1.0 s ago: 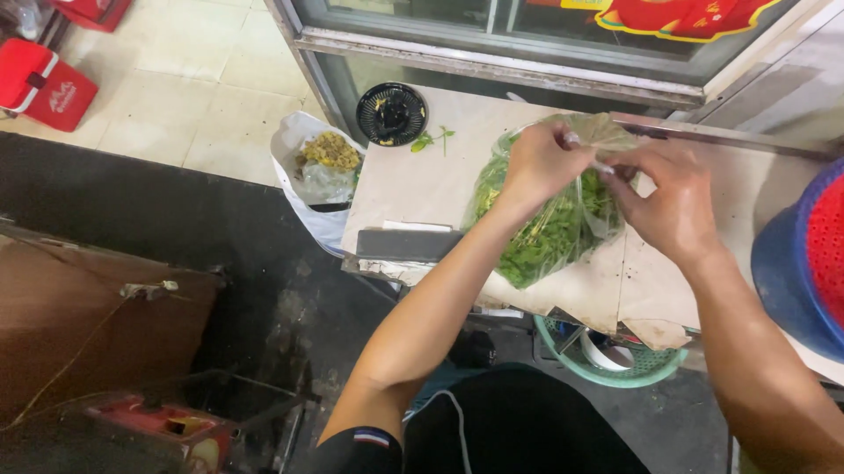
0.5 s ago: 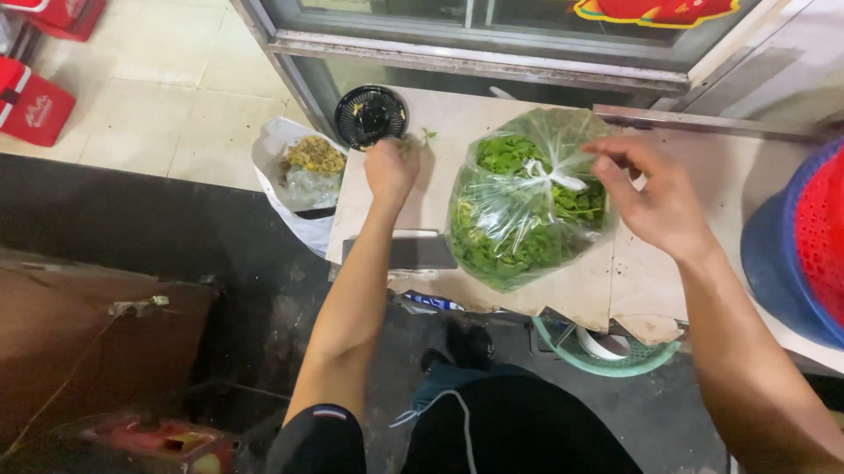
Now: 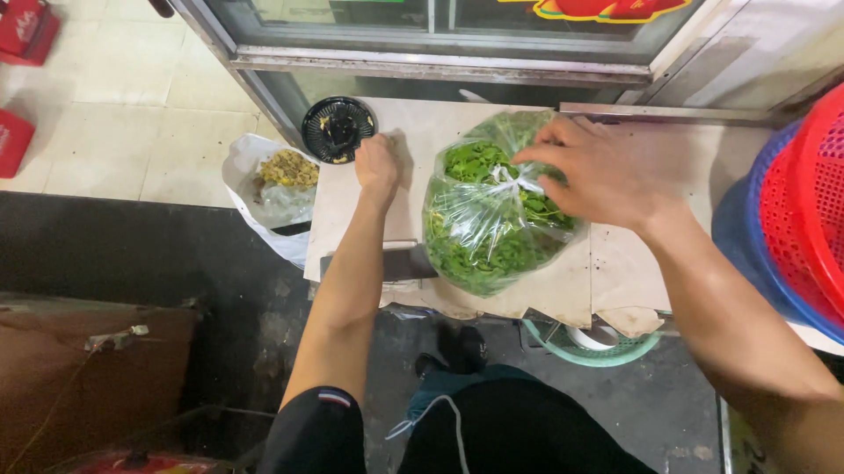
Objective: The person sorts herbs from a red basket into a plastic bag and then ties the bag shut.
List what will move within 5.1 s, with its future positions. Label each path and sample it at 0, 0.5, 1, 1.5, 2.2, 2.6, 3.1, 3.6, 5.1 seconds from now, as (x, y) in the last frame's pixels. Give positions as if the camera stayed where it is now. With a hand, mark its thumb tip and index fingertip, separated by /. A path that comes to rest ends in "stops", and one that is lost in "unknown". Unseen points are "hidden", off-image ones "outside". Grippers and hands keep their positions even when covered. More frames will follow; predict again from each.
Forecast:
clear plastic bag of green herbs: (501, 204) (515, 207) (524, 204) (512, 193) (526, 196) (539, 199) (565, 217) (532, 209) (523, 211)
small green herb sprigs: (438, 138) (530, 119) hidden hidden hidden hidden hidden hidden hidden
left hand: (387, 152)/(390, 148) (515, 140)/(515, 129) (490, 132)/(486, 132) (384, 137)/(379, 143) (528, 142)/(515, 152) (549, 201)/(526, 187) (640, 53)/(602, 96) (530, 169)/(532, 159) (496, 119)/(481, 125)
right hand: (548, 178)/(523, 158) (611, 126)/(605, 103) (616, 151)/(612, 124) (618, 138)/(629, 127) (604, 109)/(606, 110) (605, 109)/(618, 119) (610, 134)/(603, 140) (539, 121)/(539, 123) (574, 276)/(569, 272)

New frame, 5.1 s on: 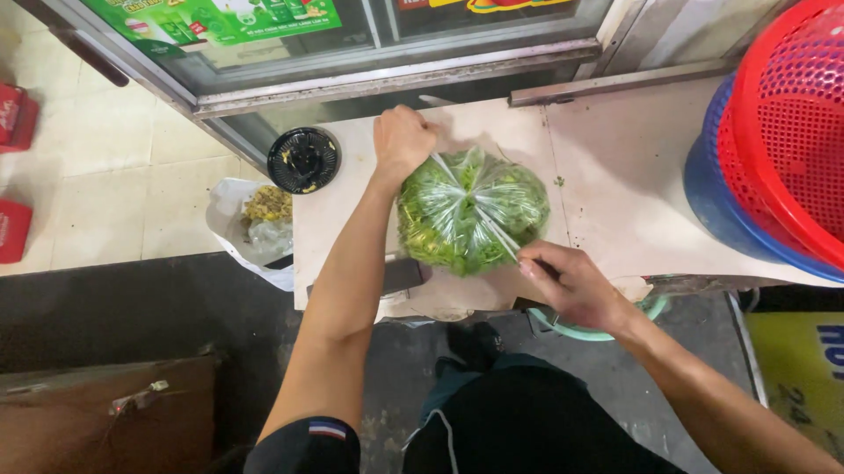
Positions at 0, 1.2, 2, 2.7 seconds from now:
clear plastic bag of green herbs: (472, 211) (451, 227) (447, 221) (443, 229)
left hand: (434, 125)/(422, 134) (465, 152)/(482, 122) (439, 192)/(449, 180) (446, 203)/(453, 190)
right hand: (525, 268)/(521, 264) (472, 173)/(460, 171) (460, 188)/(456, 183) (458, 189)/(454, 164)

